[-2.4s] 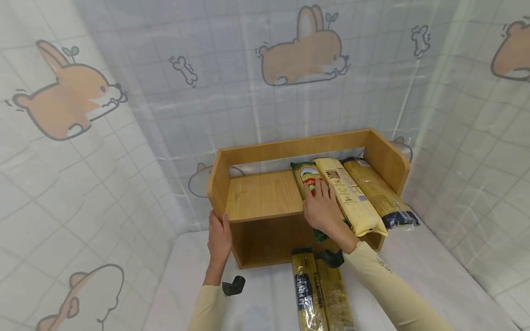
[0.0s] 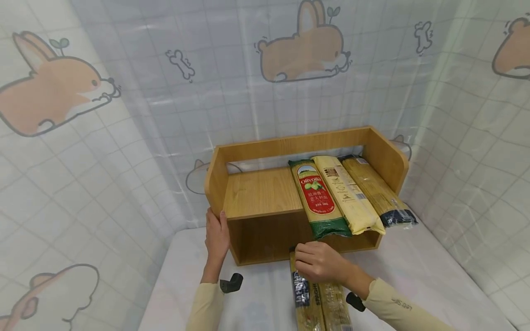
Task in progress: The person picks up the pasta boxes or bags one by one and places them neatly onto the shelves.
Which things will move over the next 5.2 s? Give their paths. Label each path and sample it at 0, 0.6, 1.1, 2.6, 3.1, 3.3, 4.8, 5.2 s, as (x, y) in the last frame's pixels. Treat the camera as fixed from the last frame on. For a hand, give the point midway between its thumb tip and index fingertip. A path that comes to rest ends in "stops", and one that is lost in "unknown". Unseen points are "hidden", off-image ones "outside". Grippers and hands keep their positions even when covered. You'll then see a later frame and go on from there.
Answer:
clear spaghetti bag with dark blue ends: (332, 295) (332, 295) (332, 294) (333, 294) (334, 295) (334, 295) (326, 292) (322, 283)
right hand: (289, 270) (309, 280) (319, 294) (320, 291) (325, 298) (321, 294) (324, 288) (319, 281)

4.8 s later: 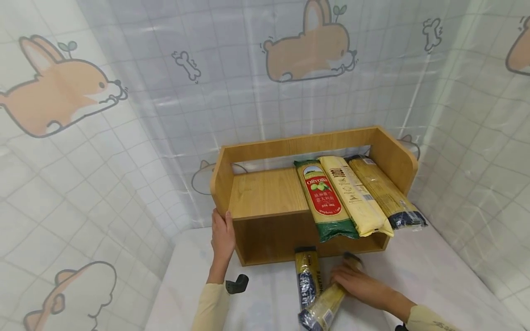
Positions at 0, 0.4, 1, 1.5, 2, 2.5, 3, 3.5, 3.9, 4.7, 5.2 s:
clear spaghetti bag with dark blue ends: (332, 294) (329, 285) (322, 281) (311, 276) (299, 258) (287, 239) (281, 224) (286, 209) (288, 205) (289, 215) (289, 216)
right hand: (331, 290) (325, 283) (315, 287) (300, 279) unknown

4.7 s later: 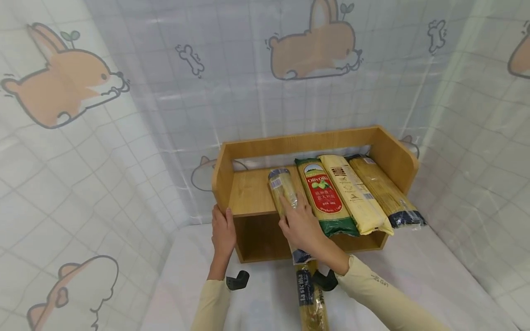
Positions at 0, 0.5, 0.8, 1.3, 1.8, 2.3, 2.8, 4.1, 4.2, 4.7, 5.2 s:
clear spaghetti bag with dark blue ends: (290, 212) (290, 213) (291, 210) (293, 203) (292, 198) stops
right hand: (273, 207) (272, 208) (273, 205) (276, 196) (276, 191) unknown

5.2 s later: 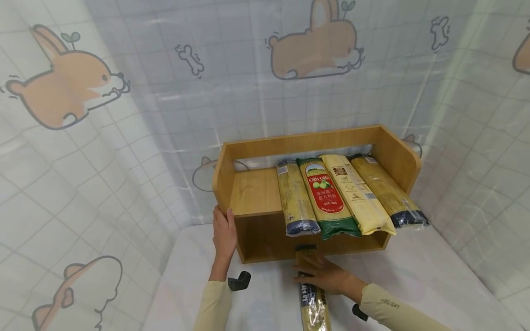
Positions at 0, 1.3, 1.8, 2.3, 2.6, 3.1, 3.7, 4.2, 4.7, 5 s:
clear spaghetti bag with dark blue ends and label: (312, 291) (314, 291) (311, 290) (302, 287) (293, 275) (285, 270) (271, 256) (264, 238) (257, 226) (255, 221)
right hand: (300, 284) (302, 285) (304, 280) (299, 275) (292, 272) (285, 271) (267, 258) (260, 241) (250, 233) (247, 227)

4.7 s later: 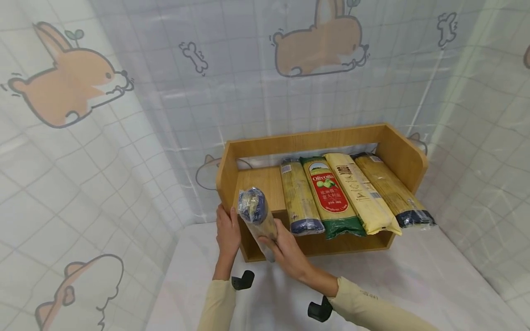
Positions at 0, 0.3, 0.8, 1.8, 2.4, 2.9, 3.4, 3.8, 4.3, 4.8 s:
clear spaghetti bag with dark blue ends and label: (262, 225) (260, 220) (265, 201) (277, 189) (277, 191) (279, 196) (277, 197) (275, 199) (268, 203) (267, 204)
right hand: (254, 232) (250, 226) (254, 206) (267, 186) (270, 184) (265, 181) (263, 186) (261, 189) (253, 199) (245, 216)

